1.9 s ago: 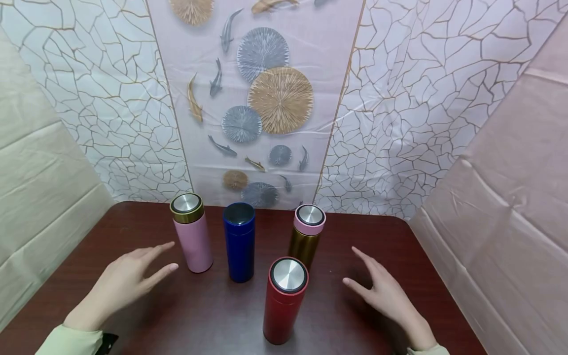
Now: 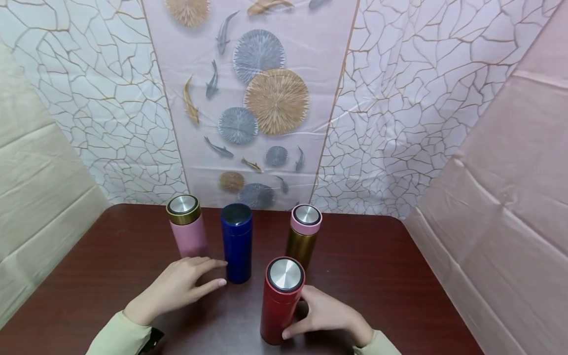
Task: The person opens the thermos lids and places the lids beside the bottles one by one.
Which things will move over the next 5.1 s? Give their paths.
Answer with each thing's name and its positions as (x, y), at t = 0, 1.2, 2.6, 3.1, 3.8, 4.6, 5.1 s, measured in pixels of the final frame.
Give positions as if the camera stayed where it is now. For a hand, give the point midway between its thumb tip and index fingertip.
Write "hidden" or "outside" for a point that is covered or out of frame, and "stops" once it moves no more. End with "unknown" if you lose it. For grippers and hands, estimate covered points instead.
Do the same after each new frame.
red thermos bottle: (279, 314) (282, 308) (305, 293) (302, 297) (298, 298) (290, 304) (285, 310)
red thermos lid with steel top: (285, 277) (291, 268) (287, 250) (282, 256) (274, 259) (263, 267) (257, 278)
left hand: (233, 273) (242, 275) (240, 275) (240, 275) (240, 273) (248, 270) (260, 286)
right hand: (283, 313) (278, 304) (300, 292) (297, 293) (292, 294) (287, 303) (283, 311)

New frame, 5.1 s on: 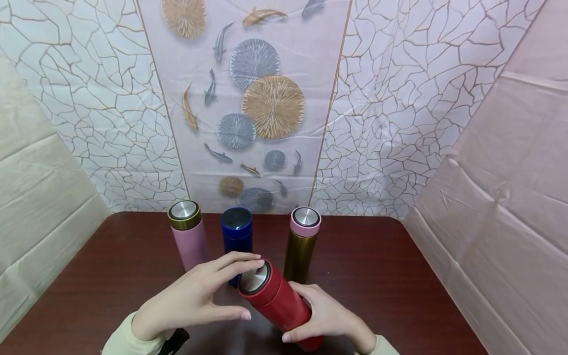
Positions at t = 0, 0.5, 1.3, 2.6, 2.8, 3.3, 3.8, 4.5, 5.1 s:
red thermos bottle: (288, 313) (280, 322) (281, 316) (283, 314) (284, 312) (284, 298) (286, 298) (284, 314) (280, 314)
red thermos lid with steel top: (258, 281) (249, 303) (248, 294) (252, 297) (253, 295) (252, 279) (257, 277) (249, 301) (245, 298)
left hand: (261, 288) (264, 305) (263, 294) (269, 296) (269, 295) (270, 278) (268, 283) (264, 307) (263, 300)
right hand: (285, 313) (279, 326) (282, 320) (282, 316) (281, 317) (284, 300) (284, 300) (280, 317) (280, 316)

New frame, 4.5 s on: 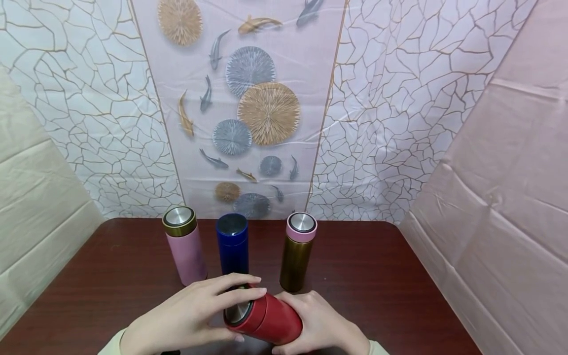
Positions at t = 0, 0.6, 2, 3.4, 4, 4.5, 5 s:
red thermos lid with steel top: (244, 309) (240, 306) (246, 300) (240, 306) (238, 299) (239, 301) (240, 308)
left hand: (260, 315) (258, 308) (259, 302) (255, 309) (254, 299) (258, 297) (253, 316)

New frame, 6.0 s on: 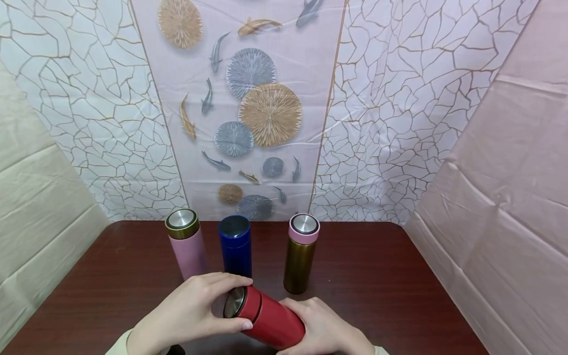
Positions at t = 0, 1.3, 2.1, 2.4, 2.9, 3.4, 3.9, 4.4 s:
left hand: (258, 303) (252, 312) (254, 303) (253, 302) (248, 302) (251, 294) (254, 311) (251, 313)

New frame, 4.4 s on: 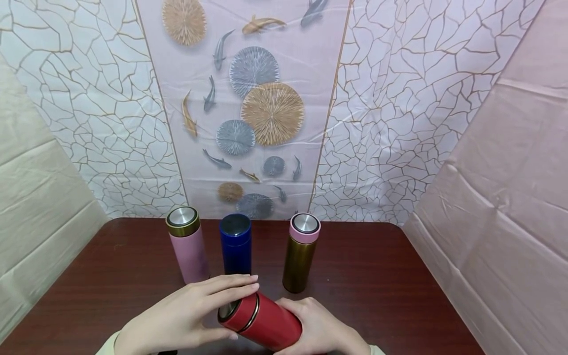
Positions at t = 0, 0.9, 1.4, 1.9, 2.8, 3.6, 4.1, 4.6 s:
left hand: (252, 312) (252, 302) (248, 300) (253, 301) (249, 299) (249, 305) stops

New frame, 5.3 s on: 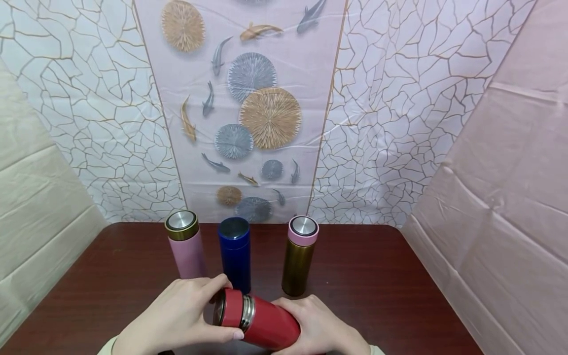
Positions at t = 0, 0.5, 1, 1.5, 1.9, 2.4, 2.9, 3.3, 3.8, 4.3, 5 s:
red thermos lid with steel top: (229, 309) (234, 305) (233, 308) (233, 312) (230, 314) (226, 315) (228, 316) (222, 323) (215, 310) (195, 277) (129, 234)
left hand: (241, 313) (248, 303) (249, 314) (248, 315) (245, 316) (242, 315) (244, 315) (239, 315) (231, 304) (206, 276) (136, 240)
right hand: (273, 329) (276, 323) (277, 325) (276, 328) (274, 329) (272, 330) (273, 331) (274, 333) (280, 330) (283, 326) (284, 327)

